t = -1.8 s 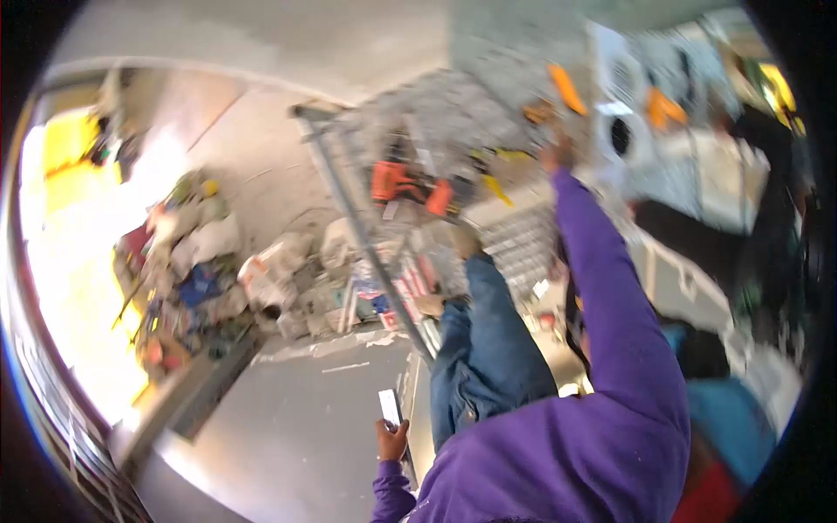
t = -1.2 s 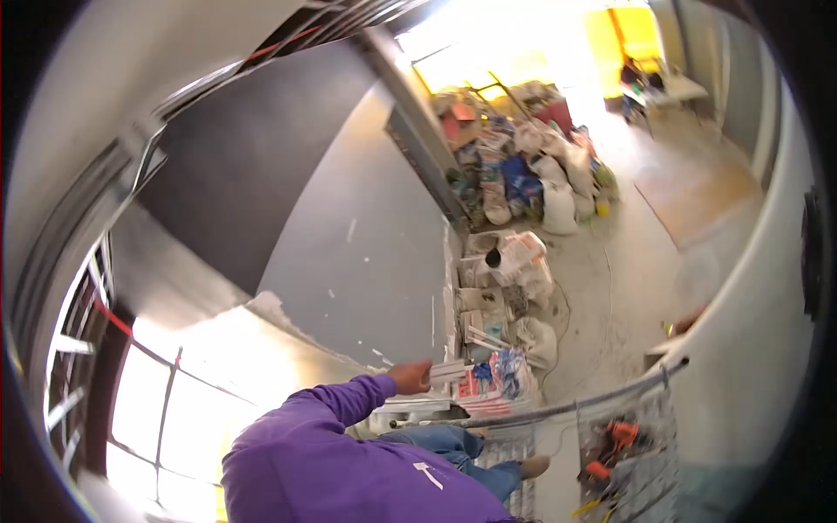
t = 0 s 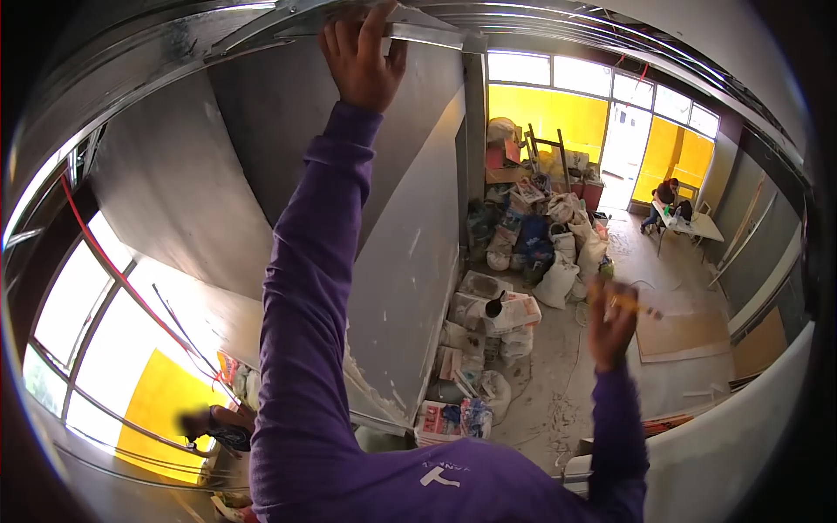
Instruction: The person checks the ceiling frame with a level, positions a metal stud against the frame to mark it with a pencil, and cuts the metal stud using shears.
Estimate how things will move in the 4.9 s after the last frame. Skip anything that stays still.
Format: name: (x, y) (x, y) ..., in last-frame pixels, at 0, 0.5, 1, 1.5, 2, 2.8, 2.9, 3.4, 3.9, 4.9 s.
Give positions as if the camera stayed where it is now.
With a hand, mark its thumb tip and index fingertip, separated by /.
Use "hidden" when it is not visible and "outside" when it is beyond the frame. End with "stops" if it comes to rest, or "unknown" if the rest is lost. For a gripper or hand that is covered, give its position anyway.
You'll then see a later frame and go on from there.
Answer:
short silver metal stud: (390, 27) (392, 25) (391, 14) (364, 19) (383, 9) (381, 9) (380, 8) (376, 8) (364, 13) (352, 19)
yellow pencil: (630, 305) (483, 47) (510, 39) (490, 38) (494, 25) (421, 100) (410, 102) (407, 104) (413, 124) (423, 164)
left hand: (405, 31)/(389, 2) (400, 30)/outside (357, 45)/(326, 42) (284, 24)/outside (307, 18)/(324, 11) (304, 15)/(319, 9) (303, 15)/(321, 7) (306, 16)/(324, 15) (298, 17)/(321, 17) (277, 33)/(299, 5)
right hand: (598, 295)/(598, 294) (462, 68)/(469, 49) (473, 35)/(472, 28) (455, 37)/(460, 29) (456, 36)/(461, 5) (399, 70)/(383, 53) (393, 75)/(376, 59) (392, 83)/(371, 63) (405, 102)/(374, 84) (416, 134)/(384, 119)

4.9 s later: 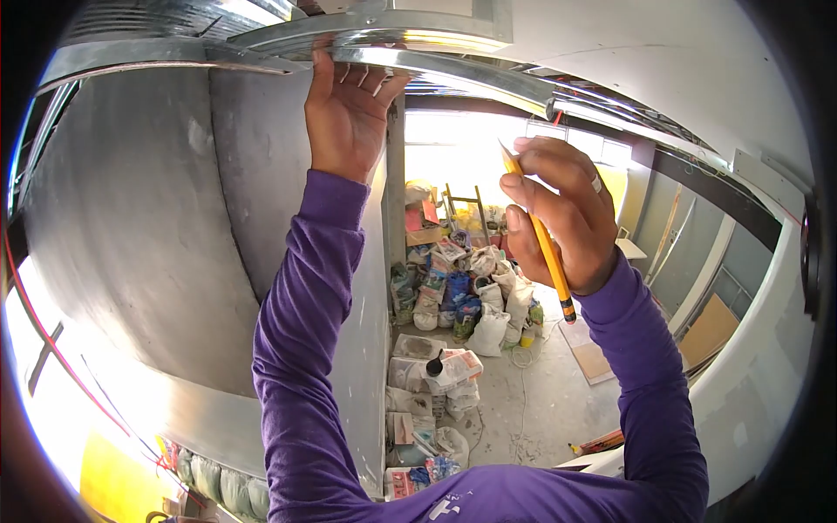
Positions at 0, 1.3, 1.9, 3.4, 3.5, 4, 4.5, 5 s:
short silver metal stud: (403, 61) (412, 65) (438, 60) (476, 62) (475, 61) (450, 56) stops
yellow pencil: (540, 230) (512, 218) (581, 157) (568, 137) (567, 138) (584, 149) (534, 151) (517, 153)
left hand: (317, 53)/(339, 29) (321, 52)/(353, 30) (340, 50)/(355, 32) (399, 53)/(410, 41) (400, 53)/(409, 40) (398, 49)/(414, 42) (396, 48)/(409, 34) (402, 48)/(416, 38)
right hand: (514, 200)/(511, 182) (484, 190)/(491, 158) (551, 126)/(567, 98) (559, 102)/(561, 86) (557, 101)/(558, 84) (556, 109)/(567, 91) (514, 118)/(533, 110) (499, 130)/(514, 117)

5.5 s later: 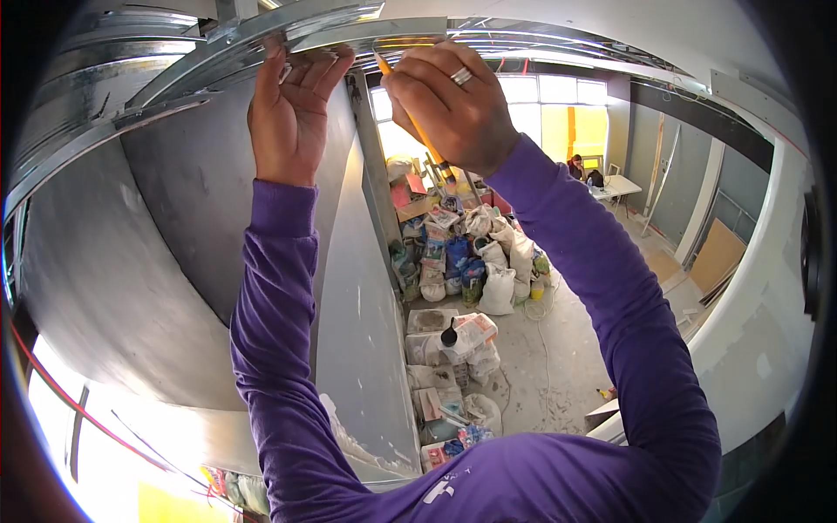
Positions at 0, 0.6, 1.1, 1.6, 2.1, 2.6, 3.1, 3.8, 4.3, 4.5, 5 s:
short silver metal stud: (333, 37) (335, 36) (327, 32) (333, 38) (495, 184) (624, 374) (654, 449) (651, 495) (631, 478) (634, 472) (646, 448)
yellow pencil: (415, 118) (418, 153) (347, 94) (442, 194) (640, 365) (660, 434) (662, 479) outside hidden hidden hidden
left hand: (279, 50)/(294, 32) (277, 49)/(292, 32) (271, 50)/(289, 29) (280, 50)/(303, 37) (478, 167)/(484, 171) (629, 364)/(628, 365) (653, 441)/(649, 447) (646, 500)/(651, 488) (630, 485)/(631, 470) (633, 479)/(632, 466) (646, 456)/(641, 446)
right hand: (398, 92)/(400, 84) (400, 123)/(399, 113) (339, 101)/(329, 56) (418, 178)/(416, 159) (625, 359)/(625, 357) (663, 432)/(662, 432) (664, 472)/(664, 473) (675, 522)/outside outside (630, 515)/(652, 508) (648, 507)/(653, 503)

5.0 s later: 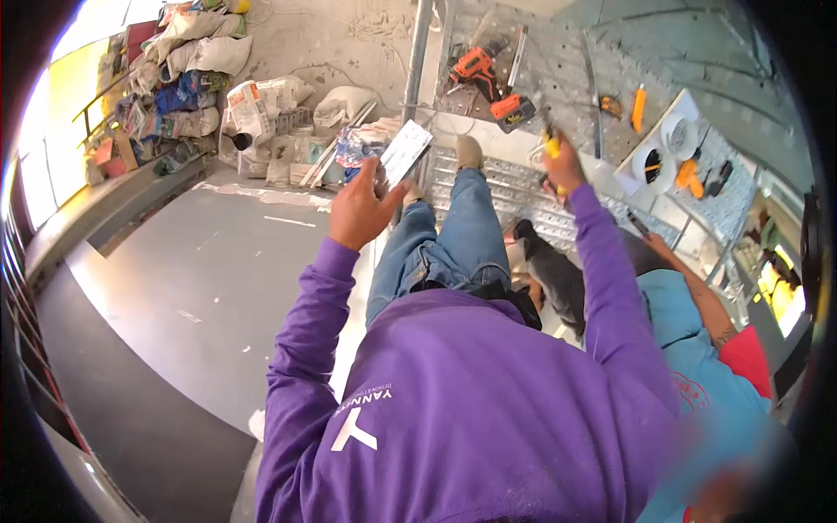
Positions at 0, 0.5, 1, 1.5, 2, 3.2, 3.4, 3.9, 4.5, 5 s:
short silver metal stud: (392, 166) (268, 258) (247, 302) (241, 274) (244, 317) (230, 290) (243, 304) (258, 365) (278, 354) (240, 388)
yellow-handled metal shears: (549, 135) (391, 257) (355, 288) (334, 293) (286, 305) (292, 292) (304, 285) (199, 299) (245, 302) (296, 345)
left hand: (404, 185)/(380, 171) (283, 287)/(269, 266) (260, 329)/(255, 293) (242, 266)/(259, 264) (224, 298)/(247, 288) (243, 293)/(246, 300) (247, 302)/(253, 303) (266, 357)/(272, 347) (293, 373)/(279, 360) (245, 389)/(213, 365)
right hand: (542, 152)/(548, 133) (414, 298)/(380, 250) (373, 324)/(338, 285) (346, 336)/(336, 298) (300, 349)/(316, 311) (310, 320)/(299, 291) (323, 315)/(311, 285) (210, 345)/(205, 310) (234, 329)/(250, 312) (325, 378)/(275, 346)

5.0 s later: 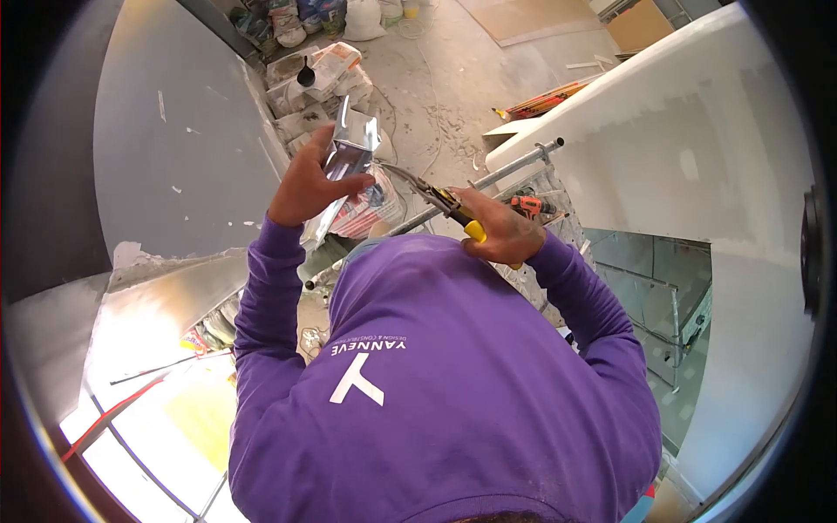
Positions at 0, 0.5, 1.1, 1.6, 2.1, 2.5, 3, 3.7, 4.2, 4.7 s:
short silver metal stud: (343, 173) (318, 202) (260, 213) (184, 193) (212, 221) (307, 240) (296, 153) (308, 151) (330, 145) (318, 152)
yellow-handled metal shears: (451, 208) (414, 211) (338, 202) (250, 170) (305, 161) (400, 174) (403, 185) (416, 189) (418, 193) (413, 186)
left hand: (371, 178)/(353, 129) (346, 212)/(324, 159) (281, 212)/(276, 176) (196, 177)/(198, 169) (193, 187)/(201, 185) (288, 202)/(298, 208) (307, 166)/(288, 155) (329, 165)/(294, 131) (353, 167)/(332, 144) (322, 150)/(345, 151)
right hand: (468, 244)/(449, 190) (434, 243)/(410, 198) (361, 225)/(341, 201) (268, 194)/(265, 180) (320, 185)/(318, 172) (400, 203)/(390, 179) (416, 212)/(405, 169) (426, 223)/(417, 173) (433, 226)/(420, 175) (431, 221)/(410, 165)

